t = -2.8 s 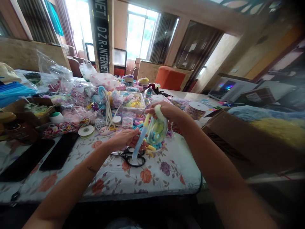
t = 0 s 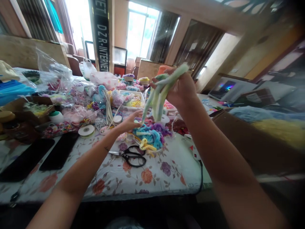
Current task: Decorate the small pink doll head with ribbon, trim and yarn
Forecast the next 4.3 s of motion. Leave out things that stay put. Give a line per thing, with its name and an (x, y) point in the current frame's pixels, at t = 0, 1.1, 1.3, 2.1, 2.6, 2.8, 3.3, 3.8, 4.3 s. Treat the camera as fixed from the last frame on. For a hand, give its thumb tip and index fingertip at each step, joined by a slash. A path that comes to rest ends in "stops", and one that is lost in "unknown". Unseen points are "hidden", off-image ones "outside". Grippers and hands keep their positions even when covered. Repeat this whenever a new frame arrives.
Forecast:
green-yellow fluffy yarn: (161, 92) (173, 129) (168, 140) (157, 146) (146, 147) (154, 146) (168, 141) (152, 153) (159, 137)
left hand: (143, 124)/(144, 114) (101, 142)/(105, 141) (98, 158)/(102, 152) (109, 146)/(110, 147) (103, 147)/(107, 145) (100, 143)/(103, 142) (120, 152)/(122, 151) (125, 155)/(127, 155) (126, 153)/(128, 151)
right hand: (166, 71)/(169, 71) (179, 115)/(180, 117) (171, 130)/(172, 131) (139, 148)/(135, 147) (144, 147)/(144, 148) (162, 139)/(161, 140) (173, 125)/(169, 123) (149, 149)/(152, 136) (148, 132)/(148, 126)

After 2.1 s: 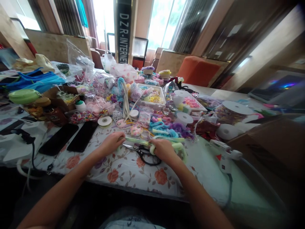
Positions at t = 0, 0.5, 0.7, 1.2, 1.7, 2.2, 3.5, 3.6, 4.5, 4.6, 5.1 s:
green-yellow fluffy yarn: (175, 148) (163, 147) (175, 148) (193, 145) (170, 154) (180, 139) (185, 150) (184, 150) (181, 141) (181, 140) (175, 139)
black scissors: (145, 155) (145, 155) (145, 155) (145, 155) (145, 155) (145, 155) (142, 153) (141, 153) (144, 168) stops
left hand: (125, 139)/(125, 140) (119, 140)/(123, 138) (117, 136)/(119, 135) (136, 148)/(138, 147) (140, 152)/(142, 151) (141, 149)/(143, 148) (140, 128)/(142, 127) (139, 130)/(142, 128) (139, 149)/(141, 147) (141, 149)/(141, 147) (136, 137)/(134, 141)
right hand: (155, 146)/(150, 144) (161, 146)/(160, 147) (184, 141)/(182, 142) (199, 128)/(194, 125) (165, 149)/(170, 136) (165, 130)/(166, 124) (144, 153)/(145, 148) (144, 155)/(145, 150) (158, 149)/(159, 149) (164, 152)/(168, 152) (164, 140)/(167, 145)

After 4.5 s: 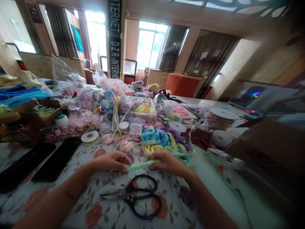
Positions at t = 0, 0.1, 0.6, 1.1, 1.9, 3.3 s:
green-yellow fluffy yarn: (175, 153) (175, 151) (169, 151) (176, 154) (181, 159) (181, 159)
small pink doll head with trim: (126, 146) (126, 146) (126, 146) (127, 146) (125, 144) (144, 153)
left hand: (129, 168)/(131, 165) (131, 167)/(132, 165) (125, 153)/(123, 157) (130, 152)/(129, 140) (128, 144)/(127, 139) (139, 154)/(143, 146)
right hand: (151, 166)/(153, 165) (160, 168)/(164, 168) (157, 153)/(162, 159) (149, 164)/(149, 165) (148, 152)/(147, 148) (143, 159)/(146, 151)

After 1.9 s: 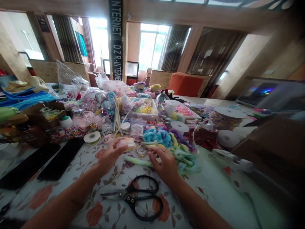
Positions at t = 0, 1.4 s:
small pink doll head with trim: (126, 144) (145, 153)
left hand: (128, 145)/(128, 140) (139, 154)/(144, 147)
right hand: (149, 153)/(148, 149) (144, 159)/(147, 151)

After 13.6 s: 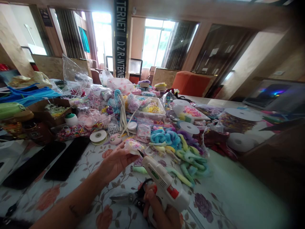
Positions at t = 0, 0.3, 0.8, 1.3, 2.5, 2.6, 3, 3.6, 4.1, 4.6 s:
small pink doll head with trim: (134, 147) (133, 146) (126, 141) (125, 144) (122, 139) (121, 138) (125, 142) (132, 149) (134, 153) (133, 153)
white hot glue gun: (164, 183) (165, 182) (173, 184) (265, 182) (249, 174) stops
left hand: (129, 149)/(134, 138) (128, 149)/(133, 138) (123, 143)/(128, 137) (124, 145)/(129, 146) (121, 140)/(122, 136) (120, 139)/(121, 136) (125, 142)/(125, 142) (135, 152)/(131, 145) (140, 158)/(129, 148) (140, 158)/(128, 150)
right hand: (147, 192)/(145, 202) (148, 190)/(146, 200) (158, 188)/(152, 185) (250, 188)/(254, 197) (145, 171)/(143, 172) (138, 170)/(137, 170) (148, 153)/(149, 158) (149, 155)/(150, 159) (145, 157)/(144, 161) (144, 155)/(145, 160)

